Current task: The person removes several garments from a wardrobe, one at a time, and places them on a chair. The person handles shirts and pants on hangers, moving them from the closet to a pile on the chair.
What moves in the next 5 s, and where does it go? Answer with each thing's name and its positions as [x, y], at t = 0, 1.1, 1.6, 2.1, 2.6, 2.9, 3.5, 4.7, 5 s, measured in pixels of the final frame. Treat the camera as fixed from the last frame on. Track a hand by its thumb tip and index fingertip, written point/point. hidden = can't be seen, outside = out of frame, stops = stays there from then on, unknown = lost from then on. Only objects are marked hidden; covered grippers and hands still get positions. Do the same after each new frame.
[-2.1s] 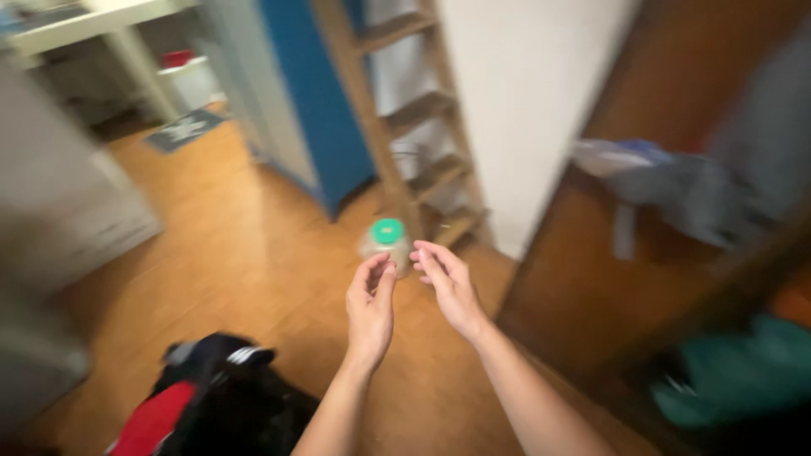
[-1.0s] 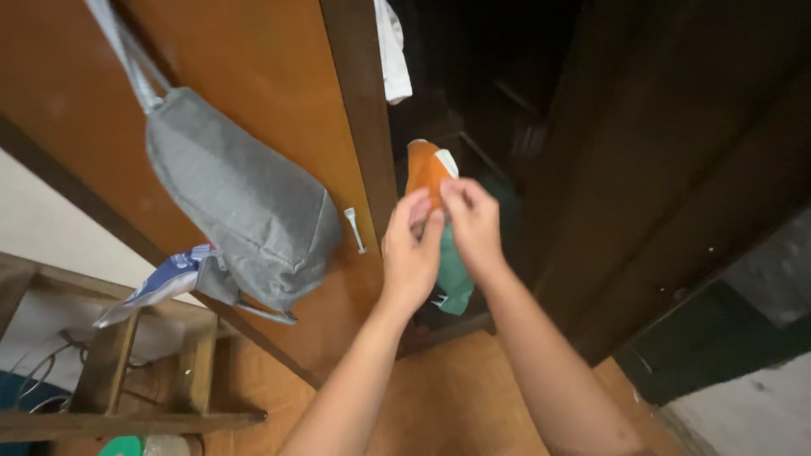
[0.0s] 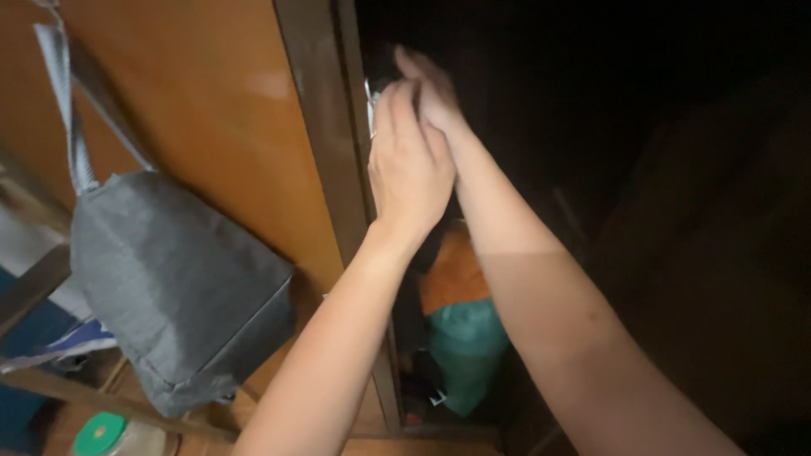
hanger with white socks: [371, 108] [368, 108] [431, 154] [472, 290] [432, 404] outside outside outside hidden
left hand: [426, 123]/[408, 81] [461, 39]/outside [446, 15]/outside [478, 161]/[481, 146] [428, 344]/[440, 327] outside outside unknown
right hand: [409, 59]/[402, 46] [437, 18]/[397, 4] [437, 2]/outside [475, 195]/[461, 199] [438, 344]/[432, 369] [361, 417]/[365, 435] outside unknown

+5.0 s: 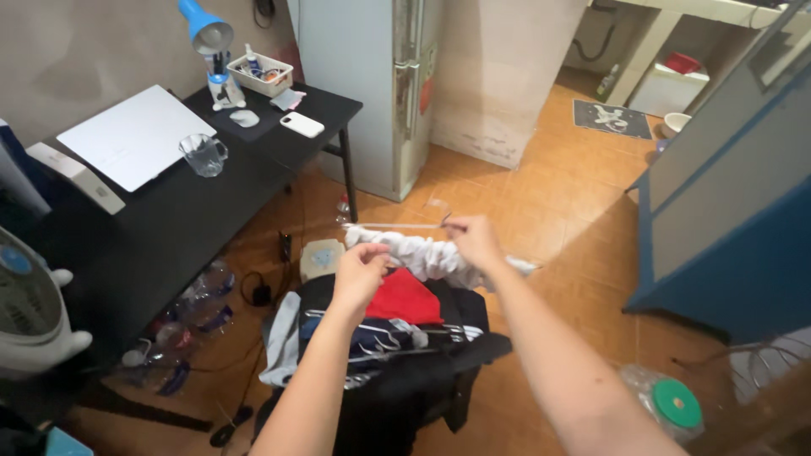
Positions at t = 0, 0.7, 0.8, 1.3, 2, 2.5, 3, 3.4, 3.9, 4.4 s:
hanger with white socks: [428, 255] [406, 284] [406, 284] [408, 289] [425, 314] [425, 314] hidden hidden hidden hidden
left hand: [383, 257]/[387, 249] [399, 323]/[406, 321] [396, 334]/[401, 332] [400, 323]/[400, 322] [519, 324]/[525, 312] outside outside outside outside outside
right hand: [449, 233]/[444, 227] [419, 330]/[407, 329] [421, 329]/[407, 328] [422, 331]/[411, 320] [526, 331]/[528, 321] outside outside outside unknown

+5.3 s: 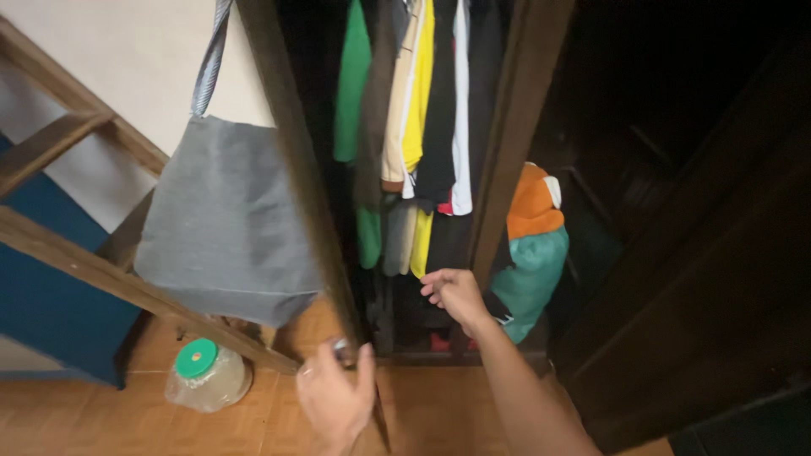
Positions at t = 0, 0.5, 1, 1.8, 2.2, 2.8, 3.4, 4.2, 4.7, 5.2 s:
brown wooden wardrobe door: [298, 190] [158, 200] [160, 103] stops
black jacket on hanger: [488, 114] [488, 114] [488, 114] [488, 114] [488, 114] [488, 114] [488, 114] [484, 94] [478, 145] [478, 124]
bunch of colorful shirts on hangers: [412, 120] [412, 120] [412, 120] [412, 120] [412, 120] [408, 116] [396, 95] [410, 90] [402, 92] [398, 87]
left hand: [367, 346]/[340, 341] [219, 360]/[203, 360] [259, 361]/[193, 384] [340, 151]/[334, 130] [364, 31]/outside [383, 75]/[363, 58] [399, 80]/[353, 54] [414, 89]/[367, 18] [470, 50]/[473, 12] [448, 34]/[439, 11]
right hand: [438, 285]/[422, 281] [400, 285]/[387, 281] [388, 279]/[377, 274] [422, 154]/[420, 138] [433, 68]/[453, 32] [408, 90]/[466, 34] [368, 141]/[406, 80] [457, 137]/[490, 113] [480, 10]/outside outside

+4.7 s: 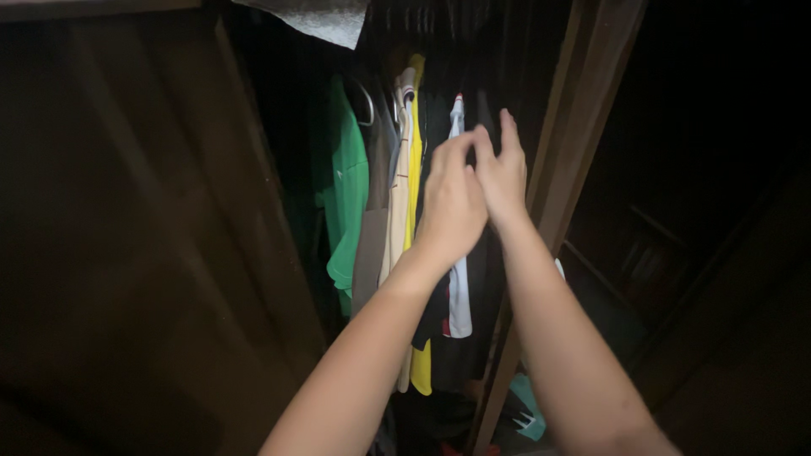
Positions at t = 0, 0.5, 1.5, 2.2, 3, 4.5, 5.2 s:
black jacket on hanger: [484, 260] [480, 232] [481, 233] [458, 254] [463, 367] hidden hidden
left hand: [471, 172]/[471, 136] [445, 154]/[433, 130] [473, 115]/[468, 106] [486, 146]/[467, 121] [478, 313]/[459, 312] outside unknown
right hand: [477, 130]/[503, 109] [491, 111]/[501, 93] [484, 105]/[491, 89] [461, 218]/[476, 162] outside/[467, 411] outside unknown

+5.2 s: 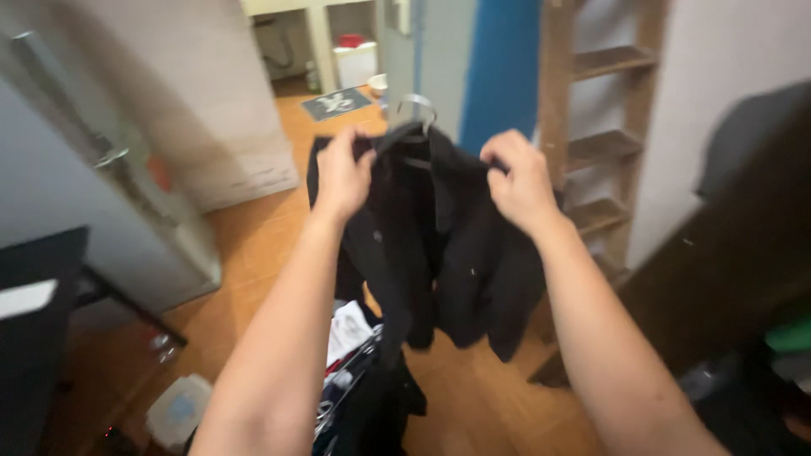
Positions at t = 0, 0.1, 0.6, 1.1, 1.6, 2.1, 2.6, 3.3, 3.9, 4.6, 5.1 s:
black jacket on hanger: [431, 234] [411, 207] [279, 179] [259, 311] [260, 321] [265, 323] [258, 342] [258, 342] hidden hidden hidden
bunch of colorful shirts on hangers: [792, 342] [792, 342] [792, 342] [792, 342] [792, 342] [792, 342] [792, 342] [792, 342] [792, 342] [792, 342] outside
left hand: [371, 152]/[363, 134] [344, 128]/[332, 110] [198, 170]/[183, 158] [241, 375]/[234, 367] [247, 389]/[254, 381] [274, 380]/[269, 368] [327, 267]/[329, 263] [565, 246]/[567, 238] outside outside outside
right hand: [498, 169]/[487, 155] [476, 138]/[465, 125] [336, 151]/[324, 144] [341, 316]/[336, 314] [329, 324]/[329, 329] [329, 312]/[325, 316] [350, 264]/[347, 264] [590, 258]/[581, 247] outside outside outside

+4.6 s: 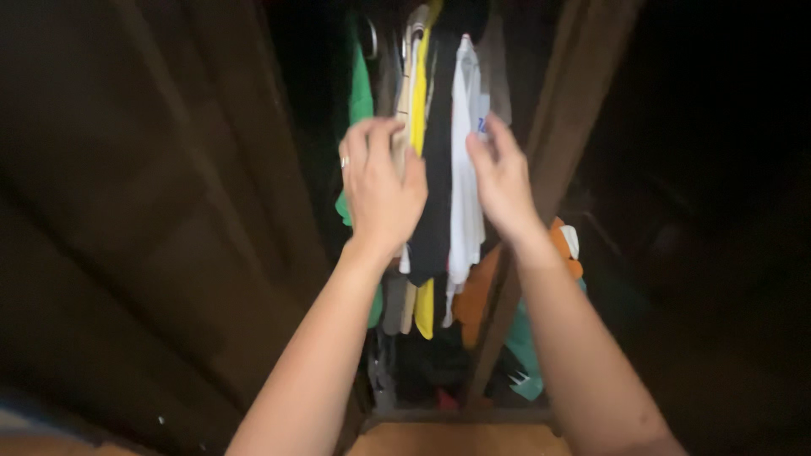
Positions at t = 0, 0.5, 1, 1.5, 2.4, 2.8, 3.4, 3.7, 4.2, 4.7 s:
bunch of colorful shirts on hangers: [424, 177] [421, 174] [424, 163] [425, 157] [431, 163] [434, 151] [431, 156] [431, 159] [433, 159] [436, 152]
left hand: [409, 155]/[399, 127] [405, 67]/[371, 47] outside outside outside outside outside outside outside outside
right hand: [471, 137]/[488, 116] [461, 29]/[480, 25] [445, 11]/[445, 27] outside outside outside outside outside outside outside

